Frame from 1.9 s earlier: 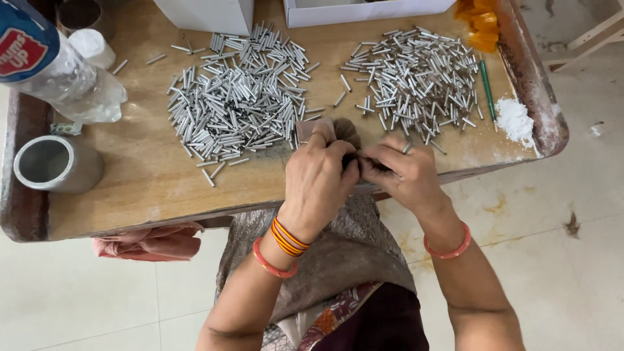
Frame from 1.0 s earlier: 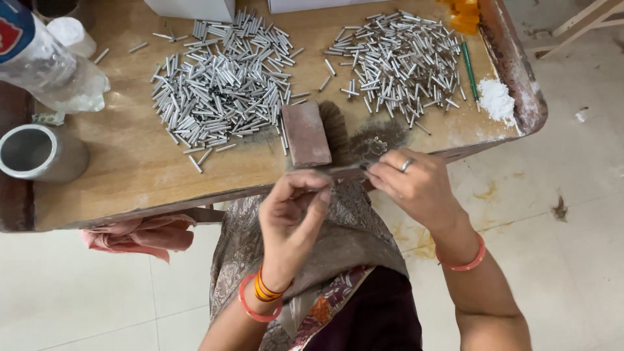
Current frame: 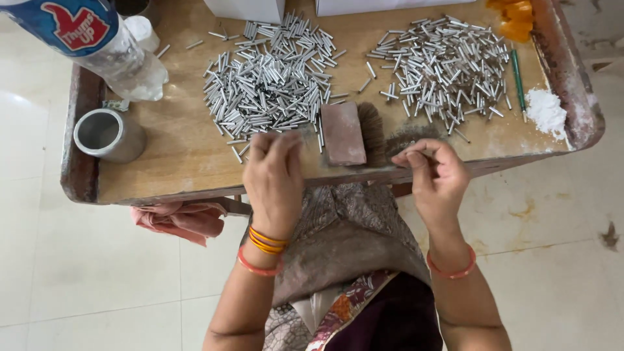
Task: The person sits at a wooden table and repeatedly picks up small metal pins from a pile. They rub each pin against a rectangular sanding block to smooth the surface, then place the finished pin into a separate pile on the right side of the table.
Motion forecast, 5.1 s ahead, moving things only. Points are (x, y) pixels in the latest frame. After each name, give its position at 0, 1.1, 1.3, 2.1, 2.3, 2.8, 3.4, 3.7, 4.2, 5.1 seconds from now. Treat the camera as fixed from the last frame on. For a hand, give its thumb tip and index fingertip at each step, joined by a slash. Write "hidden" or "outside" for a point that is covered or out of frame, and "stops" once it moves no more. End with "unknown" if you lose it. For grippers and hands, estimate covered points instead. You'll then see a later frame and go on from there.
small silver metal tube: hidden (372, 196) (371, 195) (360, 199) (360, 203) hidden hidden hidden hidden hidden
small tuft of brown bristles: hidden hidden hidden hidden hidden hidden hidden hidden (399, 123) (395, 185)
left hand: (293, 144)/(294, 135) (366, 201)/(330, 166) (362, 198)/(324, 173) (351, 200)/(314, 177) (351, 204)/(315, 182) (372, 170)/(347, 129) (367, 139)/(367, 111) (367, 135)/(368, 115) (367, 138)/(364, 127) (393, 194)/(373, 149)
right hand: (408, 153)/(408, 151) (383, 193)/(383, 189) (380, 193)/(385, 189) (364, 206)/(365, 197) (369, 211)/(368, 197) (421, 139)/(426, 104) (384, 137)/(378, 119) (376, 134)/(379, 123) (406, 127)/(408, 122) (404, 193)/(405, 188)

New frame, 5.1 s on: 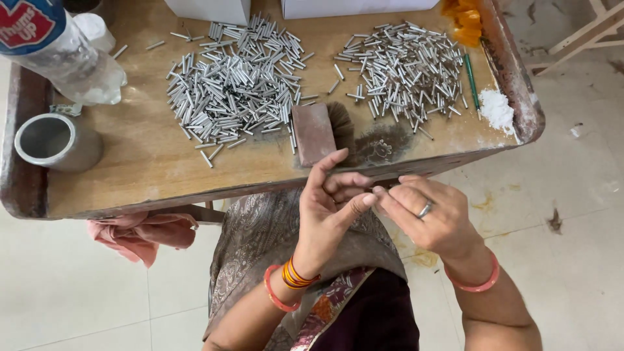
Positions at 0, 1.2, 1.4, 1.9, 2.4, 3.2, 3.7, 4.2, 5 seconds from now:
small silver metal tube: hidden hidden (338, 183) (347, 196) (340, 199) (343, 203) hidden hidden hidden
small tuft of brown bristles: (371, 190) (369, 158) (360, 188) hidden hidden hidden hidden hidden hidden
left hand: (370, 199)/(348, 154) (278, 140)/(276, 138) (324, 186)/(324, 177) (341, 201)/(306, 169) (328, 195)/(297, 180) (328, 200)/(301, 184) (349, 169)/(328, 123) (346, 147)/(344, 129) (348, 168)/(333, 124)
right hand: (381, 198)/(382, 193) (377, 154)/(377, 153) (368, 184)/(368, 180) (356, 194)/(358, 192) (348, 205)/(348, 192) (352, 201)/(350, 193) (383, 130)/(378, 90) (356, 145)/(356, 134) (378, 173)/(383, 148)

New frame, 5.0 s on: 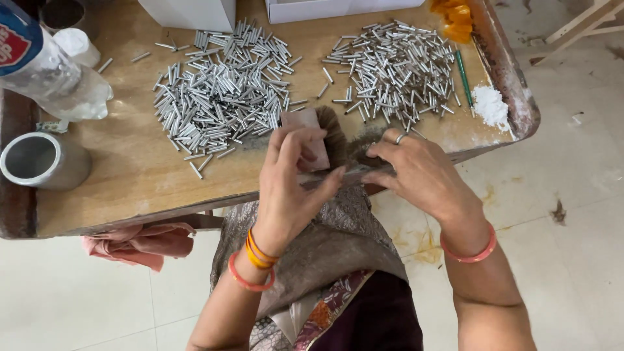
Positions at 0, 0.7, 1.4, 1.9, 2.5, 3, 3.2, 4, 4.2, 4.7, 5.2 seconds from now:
small silver metal tube: hidden hidden hidden (331, 198) (336, 208) (326, 212) (328, 211) hidden hidden hidden hidden
left hand: (337, 176)/(320, 133) (334, 202)/(313, 169) (270, 136)/(265, 136) (322, 206)/(320, 196) (330, 211)/(288, 190) (318, 210)/(279, 192) (320, 213)/(278, 193) (337, 189)/(314, 140) (334, 179)/(312, 139) (334, 154)/(333, 133) (336, 153)/(331, 144)
right hand: (370, 179)/(373, 154) (341, 217)/(348, 200) (371, 156)/(371, 154) (353, 197)/(351, 194) (347, 206)/(351, 200) (332, 217)/(331, 208) (333, 220)/(333, 210) (366, 148)/(384, 107) (379, 149)/(359, 108) (347, 147)/(343, 134) (362, 151)/(366, 142)

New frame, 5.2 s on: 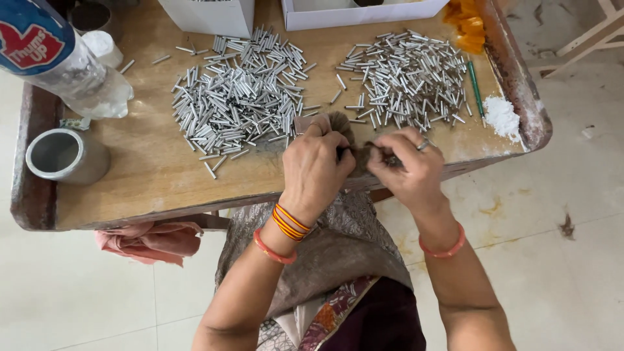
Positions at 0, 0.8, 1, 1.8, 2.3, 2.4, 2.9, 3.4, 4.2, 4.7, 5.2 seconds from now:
small silver metal tube: hidden hidden hidden hidden (351, 201) (351, 202) (346, 204) (339, 206) stops
left hand: (348, 153)/(343, 144) (361, 209)/(342, 169) (353, 199)/(334, 170) (278, 135)/(276, 135) (345, 206)/(329, 177) (345, 207)/(319, 175) (334, 202)/(300, 187) (328, 205)/(288, 187) (333, 213)/(342, 204) (343, 205)/(340, 212) (333, 199)/(333, 213)
right hand: (373, 151)/(378, 143) (366, 211)/(371, 199) (361, 210)/(366, 203) (385, 153)/(386, 150) (367, 199)/(366, 194) (368, 200)/(367, 195) (360, 200)/(365, 192) (343, 218)/(341, 192) (358, 204)/(355, 191) (346, 207)/(348, 201) (352, 202)/(350, 198)

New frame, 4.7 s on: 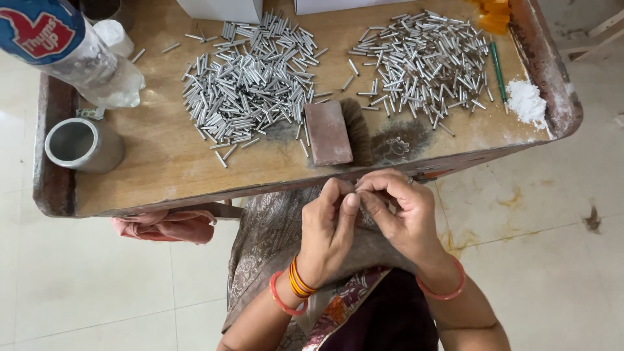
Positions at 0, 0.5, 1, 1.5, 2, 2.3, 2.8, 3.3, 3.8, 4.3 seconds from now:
small silver metal tube: (355, 192) (352, 192) (349, 193) (346, 193) (341, 203) hidden hidden hidden hidden hidden
left hand: (356, 194)/(353, 202) (346, 188)/(346, 203) (321, 187)/(328, 189) (338, 196)/(334, 182) (338, 203)/(311, 187) (332, 197)/(307, 182) (333, 184)/(316, 166) (372, 167)/(341, 112) (368, 158)/(332, 112) (367, 162)/(367, 70)
right hand: (360, 196)/(362, 190) (366, 191)/(364, 187) (378, 163)/(382, 166) (367, 198)/(373, 175) (351, 210)/(349, 202) (342, 217)/(375, 173) (406, 137)/(416, 120) (371, 135)/(372, 112) (363, 124)/(358, 96) (379, 102)/(379, 96)

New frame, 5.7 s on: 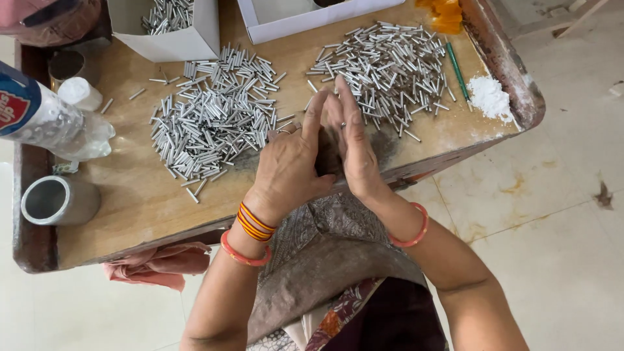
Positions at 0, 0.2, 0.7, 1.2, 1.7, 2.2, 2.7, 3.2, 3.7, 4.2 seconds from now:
small tuft of brown bristles: hidden hidden hidden hidden hidden hidden (351, 157) (357, 169) (354, 173) (352, 178)
left hand: (327, 178)/(314, 86) (328, 185)/(310, 90) (310, 184)/(289, 108) (331, 185)/(286, 117) (312, 182)/(286, 135) (326, 167)/(323, 147) (327, 168)/(320, 152) (322, 206)/(311, 185) (333, 208)/(309, 178) (262, 194)/(260, 187)
right hand: (357, 116)/(337, 82) (352, 117)/(335, 81) (331, 186)/(319, 135) (340, 169)/(317, 124) (349, 154)/(335, 135) (338, 164)/(337, 155) (362, 158)/(361, 151) (367, 175)/(368, 168) (335, 227)/(343, 210) (357, 173)/(356, 171)

